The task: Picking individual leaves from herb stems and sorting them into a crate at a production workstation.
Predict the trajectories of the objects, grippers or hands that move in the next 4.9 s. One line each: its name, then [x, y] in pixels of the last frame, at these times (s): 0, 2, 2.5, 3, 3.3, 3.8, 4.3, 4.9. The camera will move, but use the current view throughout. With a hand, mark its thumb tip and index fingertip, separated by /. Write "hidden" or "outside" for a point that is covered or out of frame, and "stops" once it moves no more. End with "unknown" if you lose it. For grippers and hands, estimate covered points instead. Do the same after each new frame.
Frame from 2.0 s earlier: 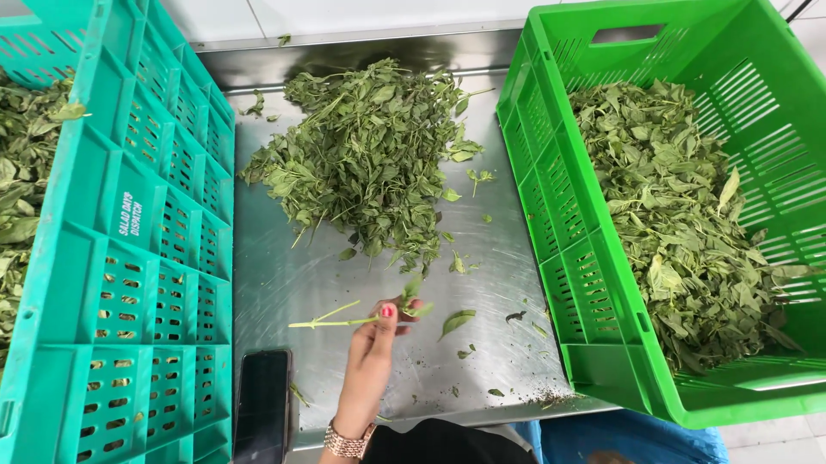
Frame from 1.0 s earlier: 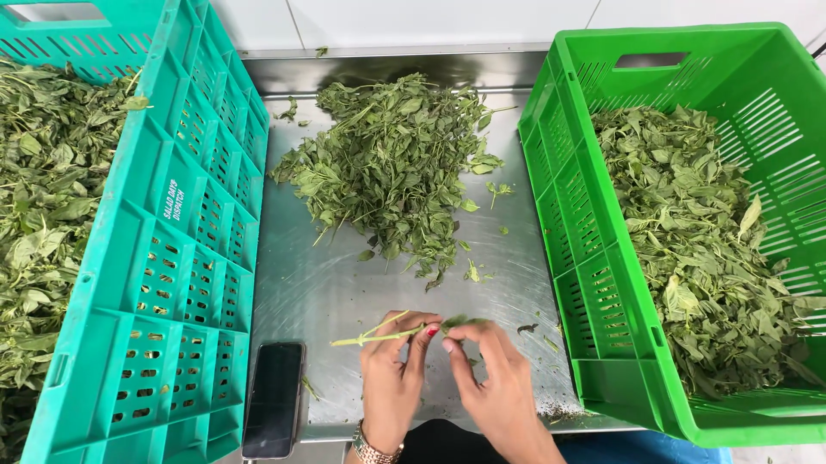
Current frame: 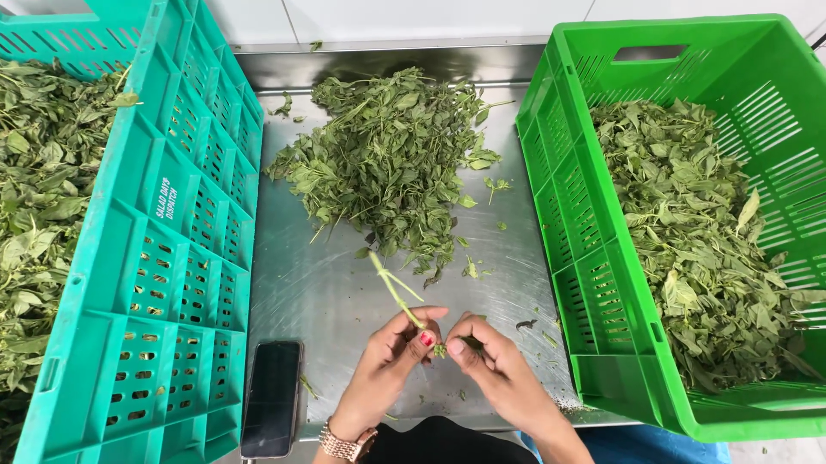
small leafy herb sprig: hidden hidden hidden [396, 210] [454, 276] [450, 336] [432, 312] [408, 311]
left hand: [432, 338]/[445, 316] [364, 278]/[369, 274] [347, 213]/[344, 214] [354, 204]/[356, 198] [393, 258]/[401, 250] [433, 316]/[439, 293] [430, 305]/[440, 296] [403, 294]/[400, 287]

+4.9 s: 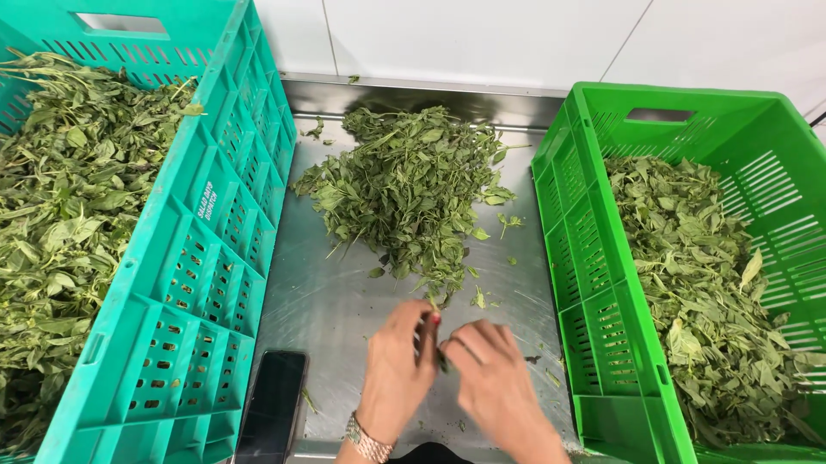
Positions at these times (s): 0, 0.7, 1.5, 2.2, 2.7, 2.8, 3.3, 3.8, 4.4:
small leafy herb sprig: [438, 338] [418, 318] [458, 328] [461, 332] [464, 332] [465, 332] [451, 367] [458, 346] [408, 321]
bunch of plucked herb leaves: hidden hidden hidden hidden hidden hidden [443, 417] [504, 392] [745, 343]
left hand: [435, 320]/[433, 313] [415, 302]/[421, 299] [440, 345]/[445, 327] [456, 364]/[453, 332] [445, 358]/[455, 337] [443, 359]/[455, 336] [449, 368]/[457, 342] [459, 349]/[464, 349] [404, 323]/[413, 336]
right hand: [469, 363]/[452, 349] [451, 339]/[438, 343] [462, 342]/[465, 355] [467, 352]/[458, 340] [473, 357]/[466, 352] [476, 353]/[469, 350] [436, 383]/[442, 395] [494, 356]/[490, 372] [769, 357]/[759, 359]

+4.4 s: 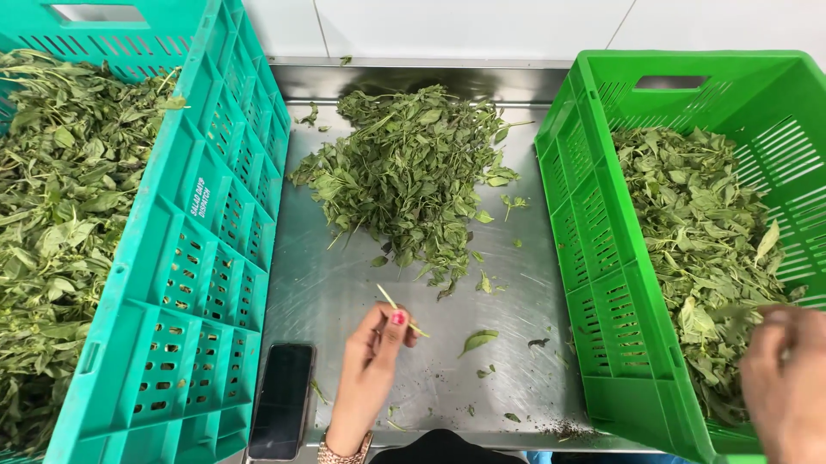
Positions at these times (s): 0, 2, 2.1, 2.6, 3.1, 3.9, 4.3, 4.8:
long leafy herb sprig: hidden hidden hidden hidden [365, 181] [430, 328] [439, 337] [440, 345]
left hand: [397, 315]/[408, 328] [315, 384]/[287, 345] [318, 382]/[288, 342] [343, 227]/[335, 225] [344, 201]/[345, 201] [405, 289]/[379, 291] [433, 297]/[429, 301] [434, 306]/[436, 302]
right hand: [774, 328]/[763, 331] [507, 433]/[505, 421] [505, 427]/[503, 414] [455, 406]/[454, 394] [448, 410]/[448, 400] [457, 303]/[437, 305] [443, 326]/[437, 315] [454, 317]/[442, 320]

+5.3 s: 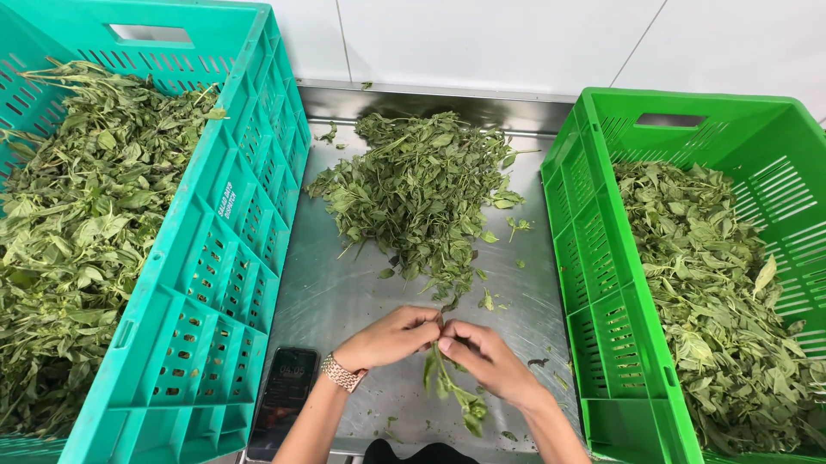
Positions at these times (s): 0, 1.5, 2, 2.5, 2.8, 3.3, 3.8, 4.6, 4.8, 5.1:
long leafy herb sprig: [447, 374] [452, 349] [449, 351] [410, 349] [406, 347] [432, 339] [435, 347] [432, 342] [435, 355] [440, 352]
bunch of plucked herb leaves: hidden hidden hidden [454, 389] [465, 371] [464, 360] [462, 363] [448, 375] [461, 382] [464, 377]
left hand: [438, 330]/[430, 341] [445, 327]/[441, 324] [442, 318]/[443, 332] [397, 311]/[403, 314] [393, 294]/[401, 299] [417, 305]/[439, 310] [429, 341]/[434, 332] [432, 344]/[438, 343] [431, 344]/[439, 348] [432, 355]/[439, 344]
right hand: [442, 343]/[449, 356] [454, 349]/[448, 347] [463, 351]/[460, 345] [458, 370]/[455, 372] [470, 338]/[452, 346] [437, 357]/[432, 363] [436, 359]/[441, 362] [439, 357]/[439, 368] [444, 361]/[445, 372] [450, 348]/[448, 365]

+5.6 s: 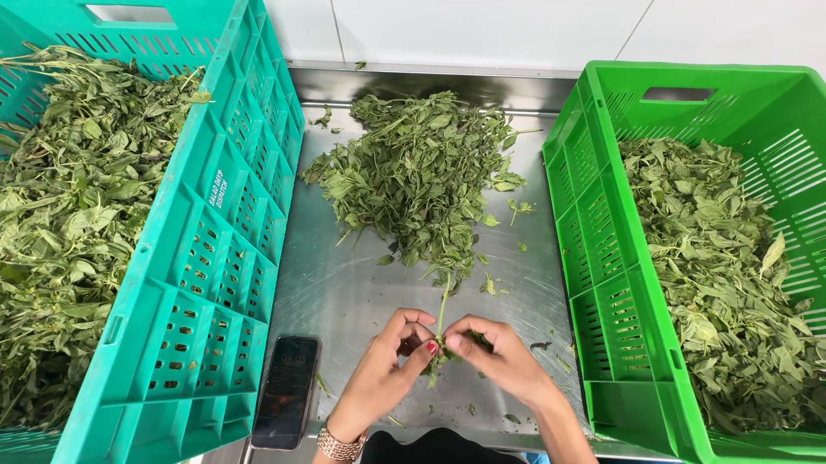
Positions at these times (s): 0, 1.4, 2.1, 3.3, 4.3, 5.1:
long leafy herb sprig: [439, 338] [445, 379] [469, 385] [461, 333] [480, 319] [485, 322]
bunch of plucked herb leaves: [476, 340] [524, 410] hidden hidden hidden hidden
left hand: [433, 348]/[433, 324] [449, 387]/[455, 393] [471, 381]/[480, 382] [448, 329]/[474, 309] [483, 317]/[487, 304] [483, 319]/[496, 318]
right hand: [452, 339]/[446, 343] [518, 387]/[519, 400] [790, 317]/[764, 298] [478, 342]/[476, 331] [495, 347]/[490, 342] [509, 348]/[507, 363]

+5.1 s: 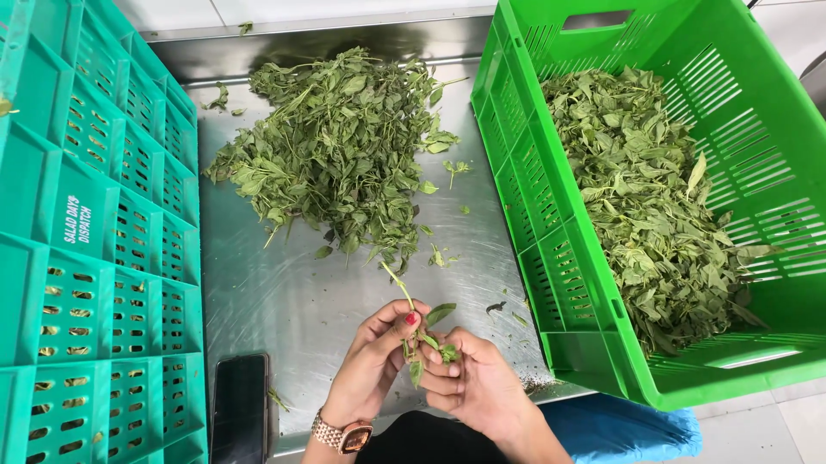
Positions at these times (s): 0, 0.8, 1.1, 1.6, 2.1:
long leafy herb sprig: [416, 322] [392, 316] [404, 322] [391, 313] [344, 284]
small bunch of plucked herb leaves: [448, 352] [454, 379] [449, 351] [433, 347] [414, 387]
left hand: [412, 319]/[427, 314] [397, 317]/[404, 307] [401, 320]/[403, 299] [388, 319]/[391, 294] [350, 302]/[357, 283]
right hand: [444, 344]/[443, 361] [454, 358]/[449, 360] [440, 329]/[423, 346] [409, 347]/[409, 361] [414, 379]/[415, 388]

